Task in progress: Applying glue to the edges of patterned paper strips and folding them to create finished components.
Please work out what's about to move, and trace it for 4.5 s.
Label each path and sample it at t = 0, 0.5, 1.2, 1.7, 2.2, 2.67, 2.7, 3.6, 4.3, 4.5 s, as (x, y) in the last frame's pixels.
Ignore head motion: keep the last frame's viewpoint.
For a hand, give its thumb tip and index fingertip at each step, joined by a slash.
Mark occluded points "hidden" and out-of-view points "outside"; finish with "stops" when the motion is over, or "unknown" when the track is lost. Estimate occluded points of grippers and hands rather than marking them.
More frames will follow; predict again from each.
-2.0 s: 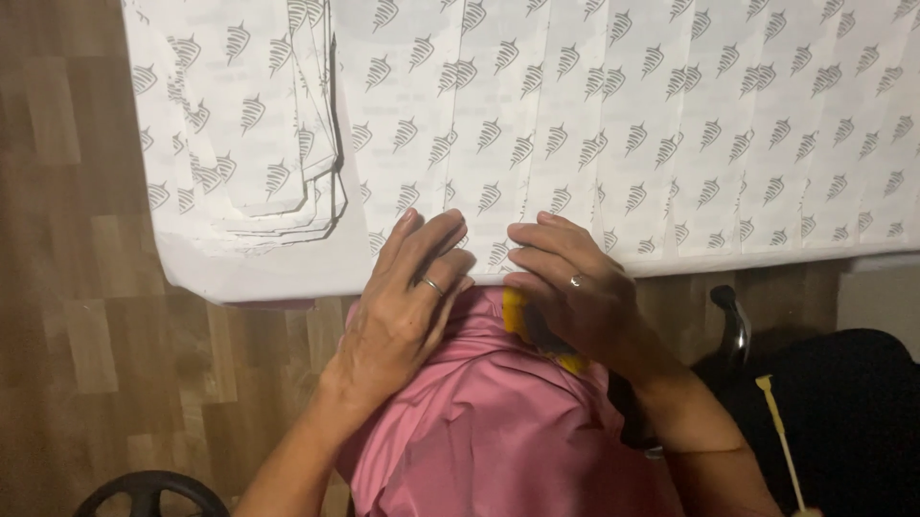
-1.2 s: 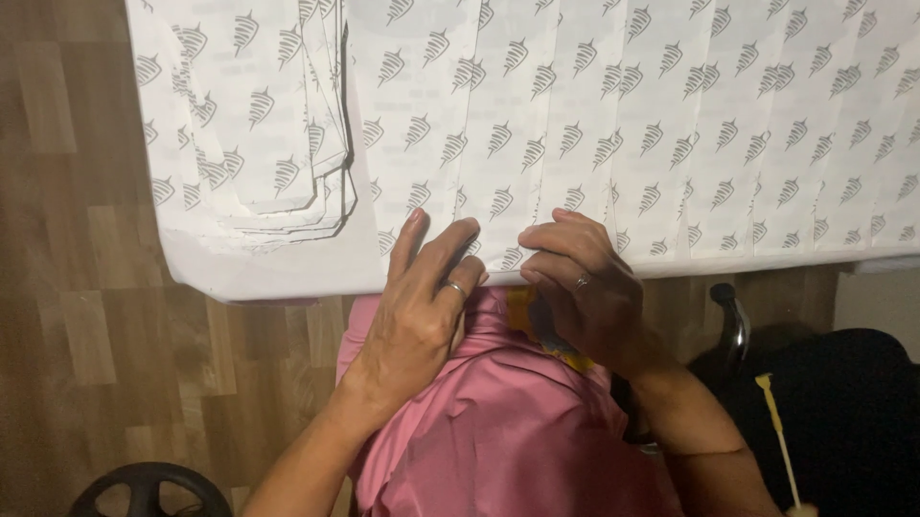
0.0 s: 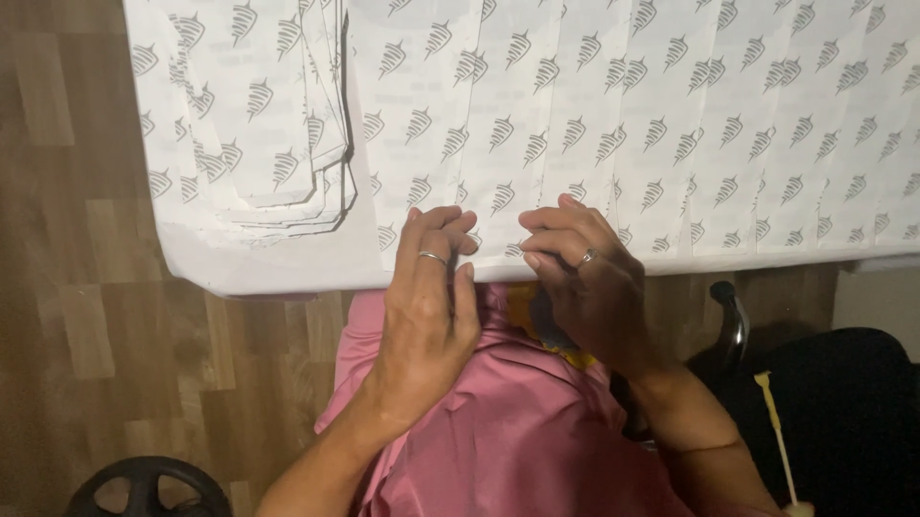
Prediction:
patterned paper strip: (411, 115) (411, 115) (410, 122) (413, 123) (415, 126) (415, 127) (415, 127) (414, 112) (505, 140) (505, 140)
grey and yellow cloth: (536, 319) (536, 319) (536, 319) (536, 319) (536, 319) (536, 319) (536, 319) (536, 319) (536, 319) (575, 309)
left hand: (468, 260)/(473, 254) (479, 253)/(480, 239) (389, 274)/(385, 255) (389, 274)/(381, 255) (391, 266)/(382, 256) (388, 258)/(375, 258) (387, 258)/(371, 252) (387, 253)/(362, 241) (502, 341)/(484, 344) (560, 337)/(550, 331)
right hand: (530, 247)/(527, 252) (518, 243)/(522, 244) (436, 281)/(436, 255) (443, 273)/(436, 267) (443, 265)/(446, 267) (434, 254)/(449, 264) (433, 253)/(449, 264) (443, 246)/(444, 254) (573, 306)/(574, 302) (607, 301)/(610, 298)

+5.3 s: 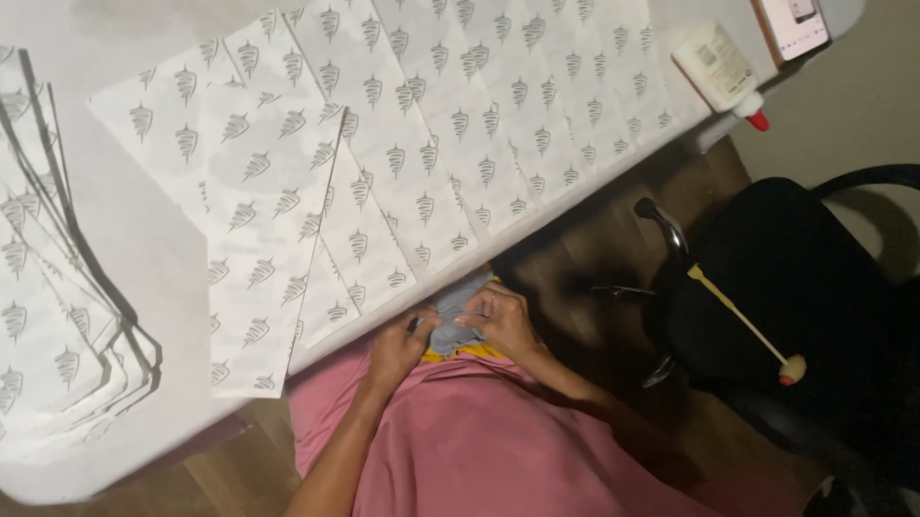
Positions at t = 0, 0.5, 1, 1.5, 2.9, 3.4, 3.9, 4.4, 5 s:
batch of patterned paper strips: (438, 136) (438, 136) (438, 136) (432, 114) (356, 168) (315, 165) (264, 142) (267, 146) (271, 157)
patterned paper strip: (269, 230) (269, 230) (269, 230) (276, 198) hidden hidden hidden hidden hidden
left hand: (442, 319)/(435, 313) (447, 330)/(433, 309) (462, 335)/(450, 334) (292, 312)/(225, 302) (303, 245)/(214, 225) (297, 249)/(235, 226) (184, 190)/(225, 166) (246, 184)/(242, 143) (279, 193)/(286, 254)
right hand: (456, 321)/(468, 311) (475, 312)/(472, 301) (481, 323)/(495, 321) (643, 71)/(663, 26) (426, 138)/(399, 94) (298, 225)/(268, 144) (321, 180)/(290, 142) (307, 169)/(313, 166) (348, 197)/(358, 189)

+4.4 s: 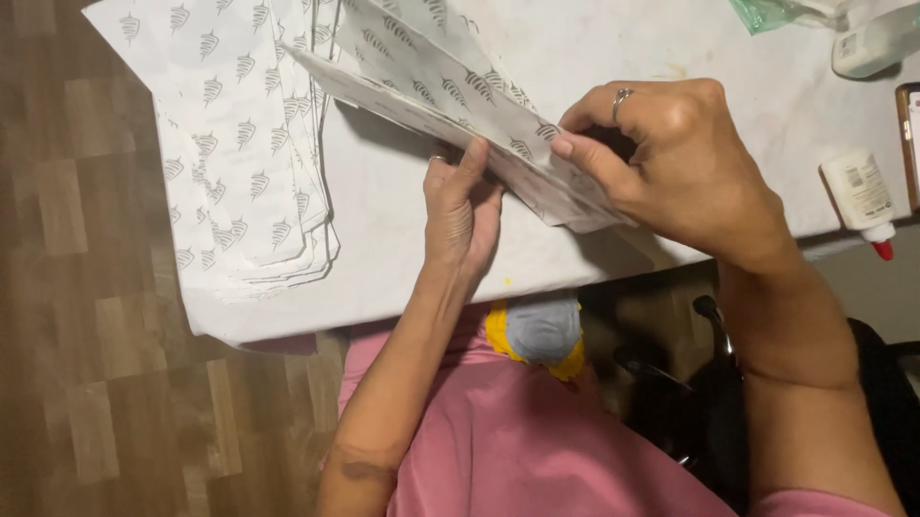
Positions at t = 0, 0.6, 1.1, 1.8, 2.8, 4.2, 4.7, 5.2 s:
batch of patterned paper strips: (467, 122) (469, 131) (470, 129) (470, 121) (522, 217) (510, 221) stops
left hand: (482, 140)/(474, 111) (494, 157)/(467, 207) (504, 153)/(467, 111) (510, 145)/(492, 118) (468, 211)/(451, 147) (482, 210)/(455, 162) stops
right hand: (561, 140)/(565, 140) (573, 172)/(578, 169) (569, 177)/(563, 130) (558, 243)/(584, 130) (642, 228)/(684, 167) (673, 210)/(678, 204) (688, 192)/(689, 192) (697, 190)/(697, 190)

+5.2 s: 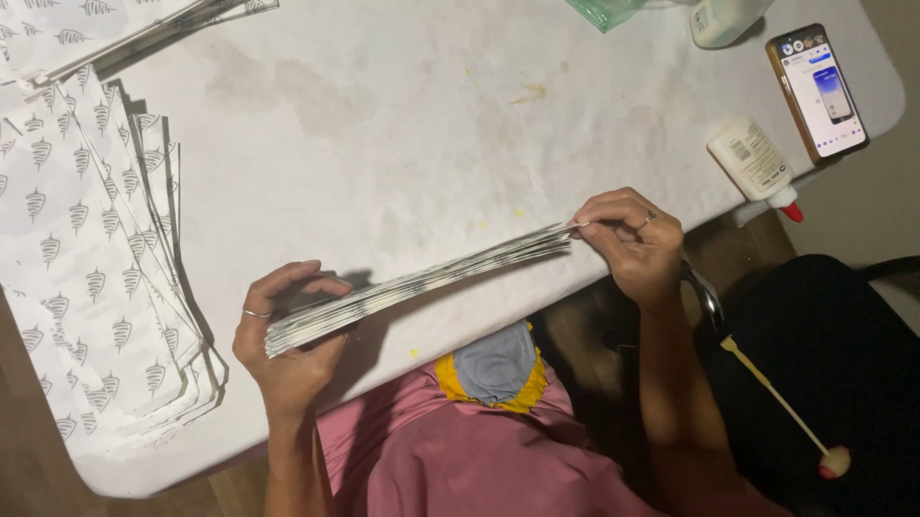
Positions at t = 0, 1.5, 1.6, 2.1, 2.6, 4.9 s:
batch of patterned paper strips: (420, 284) (413, 320) (424, 341) outside outside outside
left hand: (364, 303)/(312, 267) (345, 339)/(311, 311) (336, 364)/(304, 330) outside outside (200, 324)/(94, 324)
right hand: (579, 219)/(579, 219) (551, 297)/(563, 280) (563, 321)/(580, 299) outside outside/(561, 512) outside

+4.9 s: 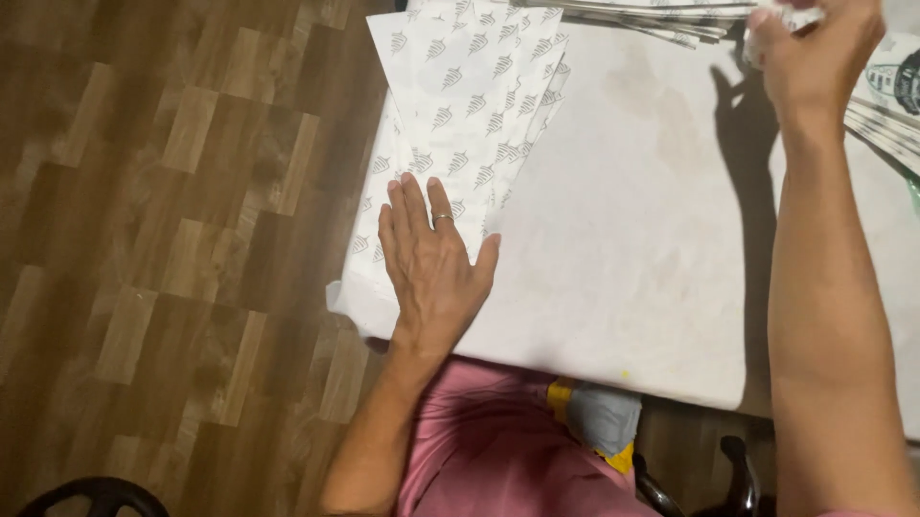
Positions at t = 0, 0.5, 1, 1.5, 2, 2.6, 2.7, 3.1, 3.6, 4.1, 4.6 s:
batch of patterned paper strips: (676, 17) (671, 39) hidden hidden hidden hidden hidden hidden hidden hidden hidden
patterned paper strip: (457, 108) (548, 153) (715, 239) (766, 247) (788, 253) (792, 266) (796, 267) (802, 272) (805, 274) (860, 290) outside
pile of patterned paper strips: (446, 144) (447, 163) (464, 176) stops
left hand: (492, 241)/(432, 190) (487, 273)/(490, 223) (684, 367)/(680, 323) (696, 383)/(696, 365) (702, 380)/(696, 369) (711, 395)/(705, 387) (712, 396)/(702, 389) (712, 385)/(698, 385) (692, 377)/(701, 376) (696, 381)/(704, 379) (632, 328)/(614, 278)
right hand: (749, 37)/(768, 18) (663, 217)/(666, 196) (709, 285)/(735, 254) (712, 382)/(719, 369) (719, 385)/(722, 375) (713, 395)/(713, 391) (717, 395)/(716, 391) (713, 388)/(718, 388) (741, 381)/(736, 376) (718, 363)/(740, 368) (876, 386)/(900, 389)

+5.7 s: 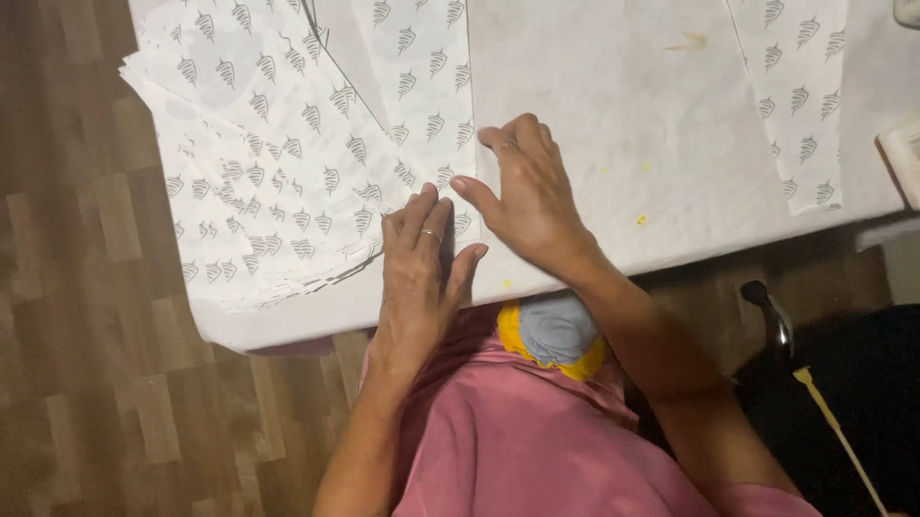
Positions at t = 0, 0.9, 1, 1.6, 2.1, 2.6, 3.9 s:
patterned paper strip: (428, 86) (562, 131) (572, 129) (579, 116) (575, 118) (577, 110) (600, 107)
left hand: (484, 246)/(446, 202) (575, 287)/(576, 274) (577, 283)/(581, 271) (588, 275)/(581, 269) (590, 258)/(580, 263) (570, 260)/(581, 255) (569, 262)/(572, 235)
right hand: (464, 175)/(483, 138) (600, 214)/(620, 183) (609, 212)/(624, 192) (604, 264)/(601, 262) (598, 254)/(608, 256) (621, 237)/(621, 232) (599, 229)/(612, 204)

